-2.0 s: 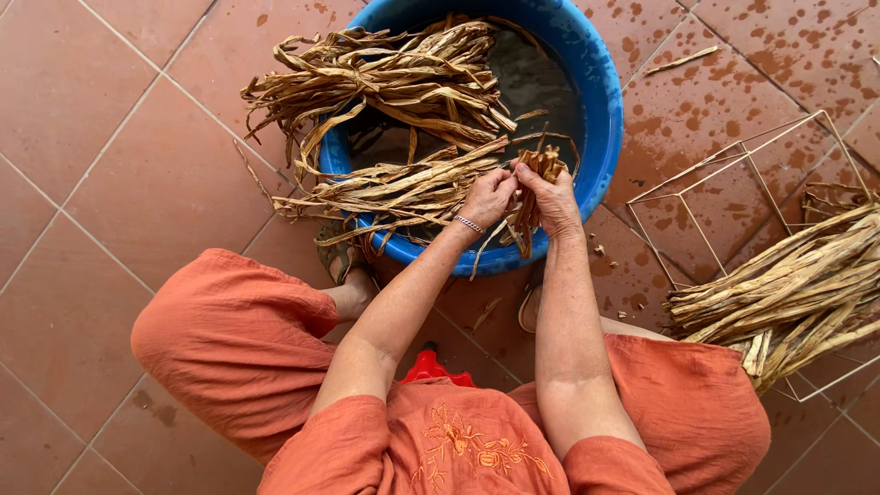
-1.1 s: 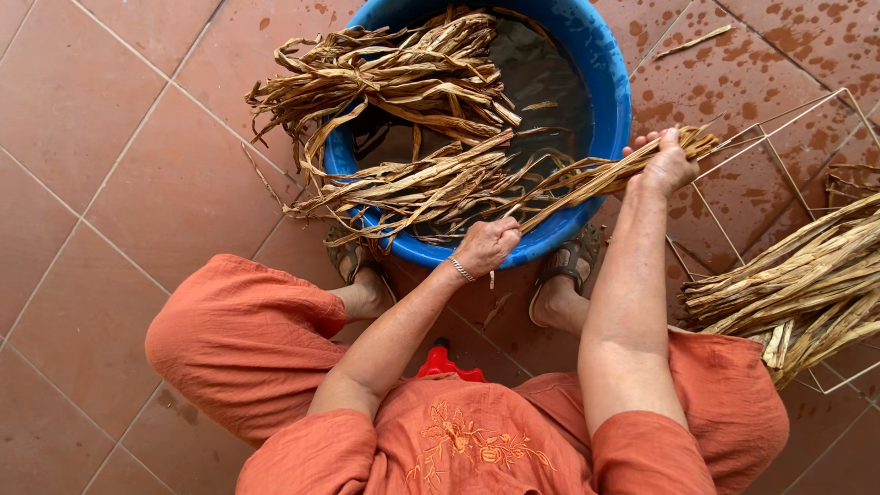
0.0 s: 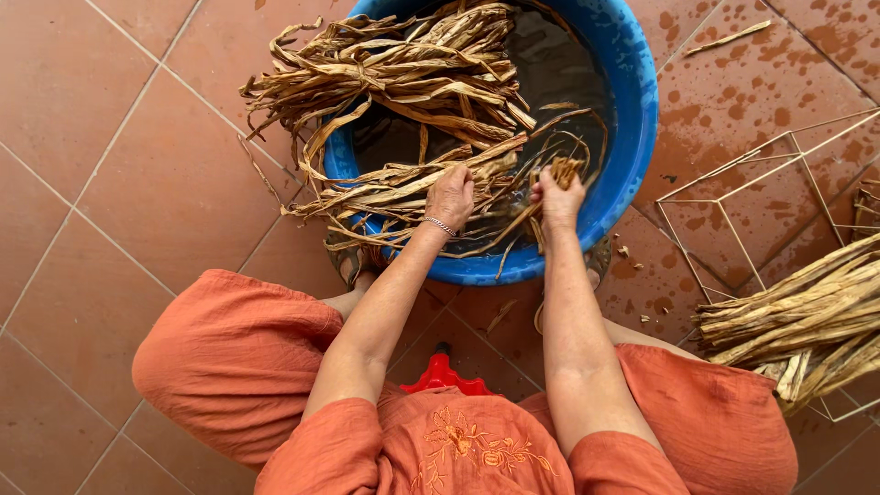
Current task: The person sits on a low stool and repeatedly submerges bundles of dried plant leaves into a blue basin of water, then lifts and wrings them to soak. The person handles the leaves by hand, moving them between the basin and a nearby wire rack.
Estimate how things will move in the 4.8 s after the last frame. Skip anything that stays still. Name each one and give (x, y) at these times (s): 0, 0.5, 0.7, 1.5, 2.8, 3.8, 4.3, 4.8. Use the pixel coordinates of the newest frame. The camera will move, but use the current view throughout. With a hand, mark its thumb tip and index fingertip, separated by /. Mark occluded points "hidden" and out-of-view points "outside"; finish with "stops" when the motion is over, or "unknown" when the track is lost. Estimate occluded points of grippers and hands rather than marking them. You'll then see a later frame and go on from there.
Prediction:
thick bunch of dried leaves: (547, 190) (544, 199) (543, 201) (615, 199) (555, 195) (564, 189) (582, 202) (638, 181)
left hand: (473, 182)/(470, 176) (520, 197)/(520, 189) (531, 173)/(534, 167) (506, 254)/(501, 258) (496, 158)/(491, 150) (551, 180)/(551, 170) (545, 239)/(541, 240) (488, 260)/(484, 263)
right hand: (535, 163)/(540, 162) (541, 167)/(545, 164) (537, 172)/(535, 165) (689, 149)/(684, 153) (545, 159)/(555, 159) (563, 156)/(556, 158) (632, 144)/(624, 154) (752, 122)/(739, 127)

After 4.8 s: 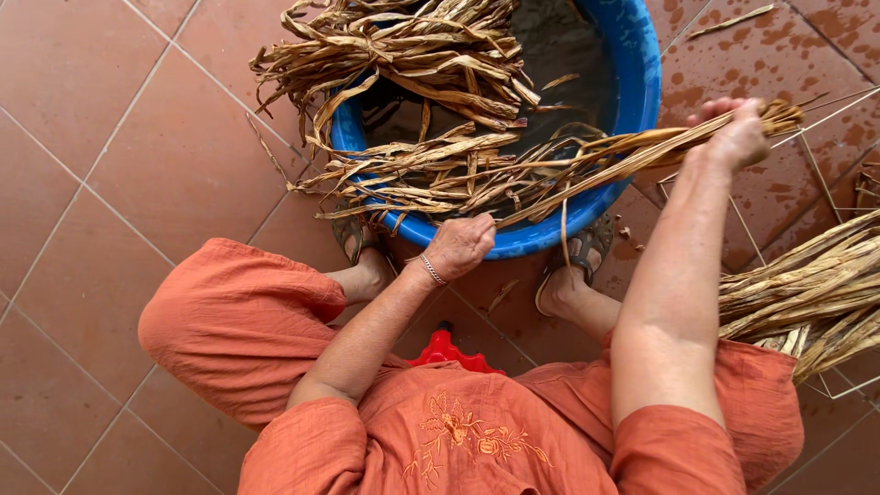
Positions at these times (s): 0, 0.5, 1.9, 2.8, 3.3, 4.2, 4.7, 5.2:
thick bunch of dried leaves: (639, 151) (630, 132) (573, 125) (548, 159) (563, 124) (835, 137) outside (879, 257)
left hand: (491, 230)/(487, 234) (467, 214)/(471, 208) (532, 172)/(532, 152) (506, 215)/(502, 200) (505, 167)/(509, 149) (680, 36)/(703, 10) (667, 187)/(708, 168) (547, 192)/(559, 179)
right hand: (753, 94)/(740, 98) (702, 62)/(716, 54) (657, 44)/(636, 48) (586, 79)/(581, 92) (617, 0)/(616, 44) outside outside (761, 278)/(754, 250)

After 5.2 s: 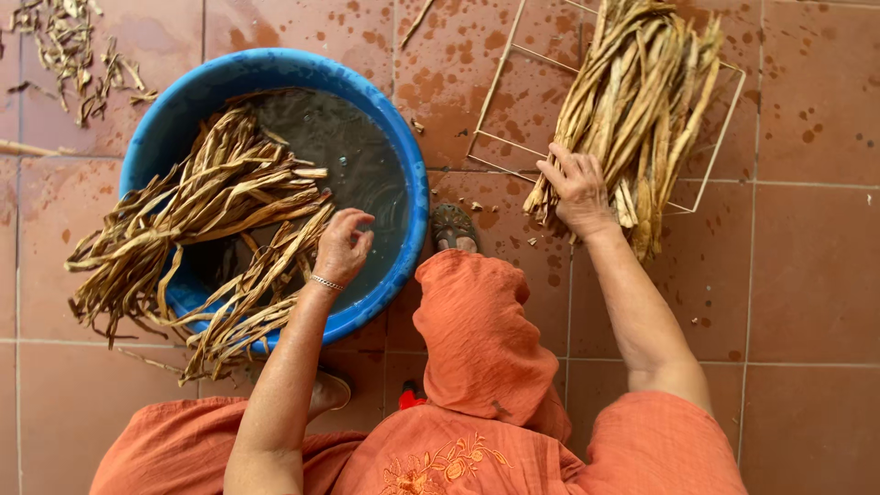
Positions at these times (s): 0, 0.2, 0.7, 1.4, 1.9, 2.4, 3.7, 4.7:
thin bunch of dried leaf strands: hidden hidden hidden hidden (335, 238) (348, 212) (404, 175) (376, 215)
left hand: (369, 235)/(369, 219) (352, 257)/(351, 244) (297, 273)/(300, 269) (328, 253)/(326, 256) (313, 227)/(312, 223) (359, 207)/(366, 216) (343, 283)/(345, 285) (346, 254)/(345, 250)
right hand: (567, 172)/(543, 159) (580, 183)/(549, 160) (379, 151)/(371, 139) (340, 255)/(339, 248) (342, 224)/(341, 219) (343, 188)/(336, 198) (476, 21)/(466, 24) (354, 156)/(353, 157)

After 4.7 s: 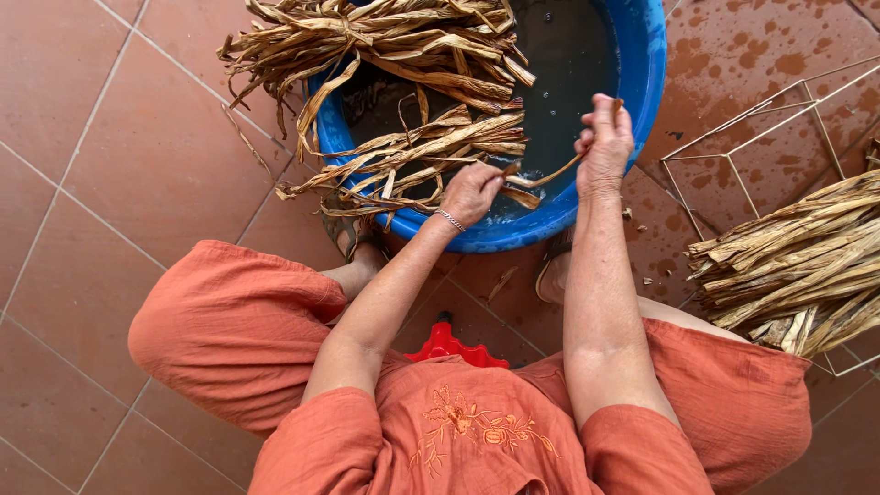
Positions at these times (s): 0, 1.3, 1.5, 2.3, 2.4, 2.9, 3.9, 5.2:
thin bunch of dried leaf strands: (567, 168) (628, 150) (635, 141) (573, 153) (549, 159) (569, 158) (659, 153) (527, 171)
left hand: (501, 179)/(502, 174) (468, 205)/(465, 211) (441, 186)/(442, 186) (510, 169)/(514, 172) (511, 153)/(515, 155) (542, 174)/(540, 184) (468, 210)/(465, 213) (475, 167)/(477, 168)
right hand: (602, 96)/(595, 95) (809, 98)/(786, 101) (877, 99)/(842, 98) (560, 116)/(559, 118) (536, 125)/(531, 126) (619, 96)/(602, 104) (857, 96)/(836, 92) (512, 134)/(503, 139)

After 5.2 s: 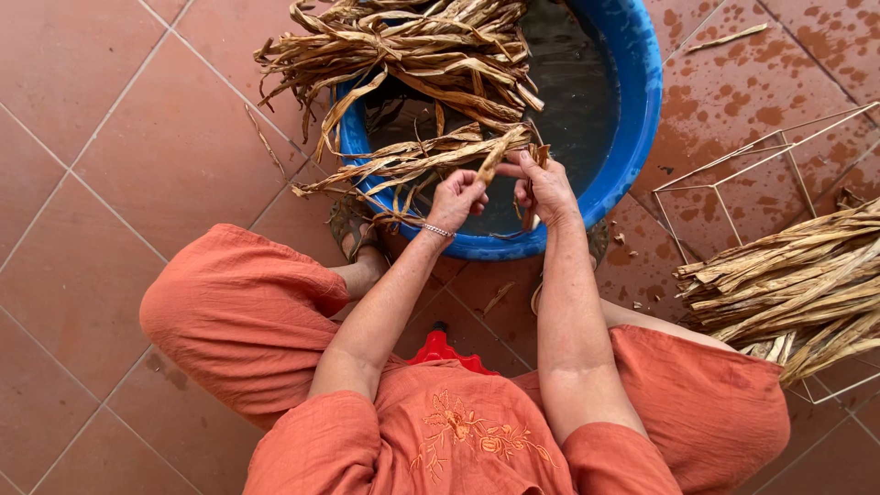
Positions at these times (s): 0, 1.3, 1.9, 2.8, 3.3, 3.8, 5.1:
thin bunch of dried leaf strands: (533, 186) (526, 185) (574, 166) (626, 158) (650, 164) (644, 155) (533, 183)
left hand: (485, 179)/(486, 181) (513, 166)/(523, 163) (561, 169)/(555, 182) (592, 190)/(588, 197) (546, 218)/(542, 222) (467, 217)/(464, 218) (508, 178)/(502, 160)
right hand: (522, 150)/(513, 154) (515, 151)/(506, 154) (583, 129)/(568, 137) (724, 88)/(708, 90) (786, 105)/(779, 99) (873, 80)/(843, 85) (521, 147)/(518, 141)

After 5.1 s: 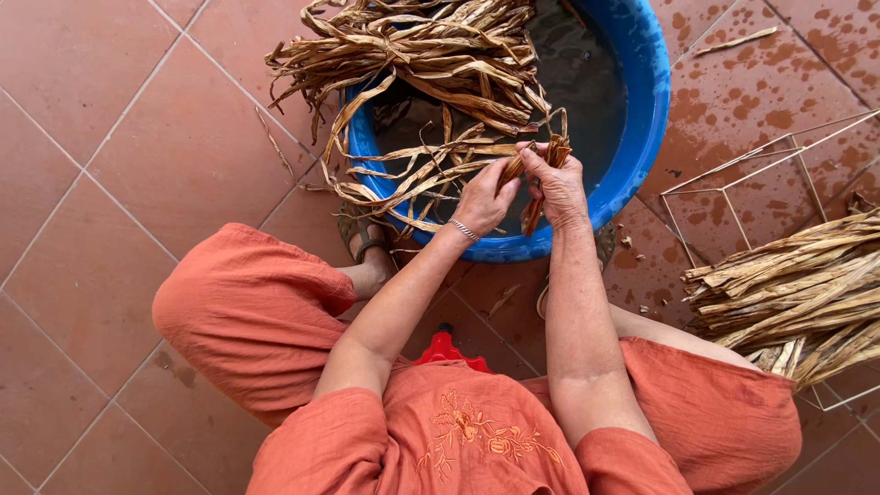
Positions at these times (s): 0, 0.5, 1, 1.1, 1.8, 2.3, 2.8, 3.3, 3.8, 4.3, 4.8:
thin bunch of dried leaf strands: (539, 186) (540, 186) (590, 178) (595, 180) (623, 165) (663, 148) (667, 147) (553, 175) (550, 167) (572, 160) (586, 183)
left hand: (514, 180)/(508, 162) (535, 166)/(534, 183) (570, 199)/(563, 204) (576, 205)/(567, 209) (569, 218)/(562, 223) (527, 236)/(524, 240) (464, 217)/(464, 218) (500, 175)/(497, 169) (522, 176)/(519, 173) (554, 162)/(553, 163) (549, 210)/(544, 212)
right hand: (527, 149)/(525, 143) (549, 135)/(537, 142) (634, 125)/(619, 132) (652, 127)/(640, 131) (726, 109)/(725, 102) (839, 90)/(839, 84) outside/(867, 78) (545, 154)/(548, 154) (564, 129)/(550, 130) (561, 135)/(552, 141) (640, 126)/(630, 131)

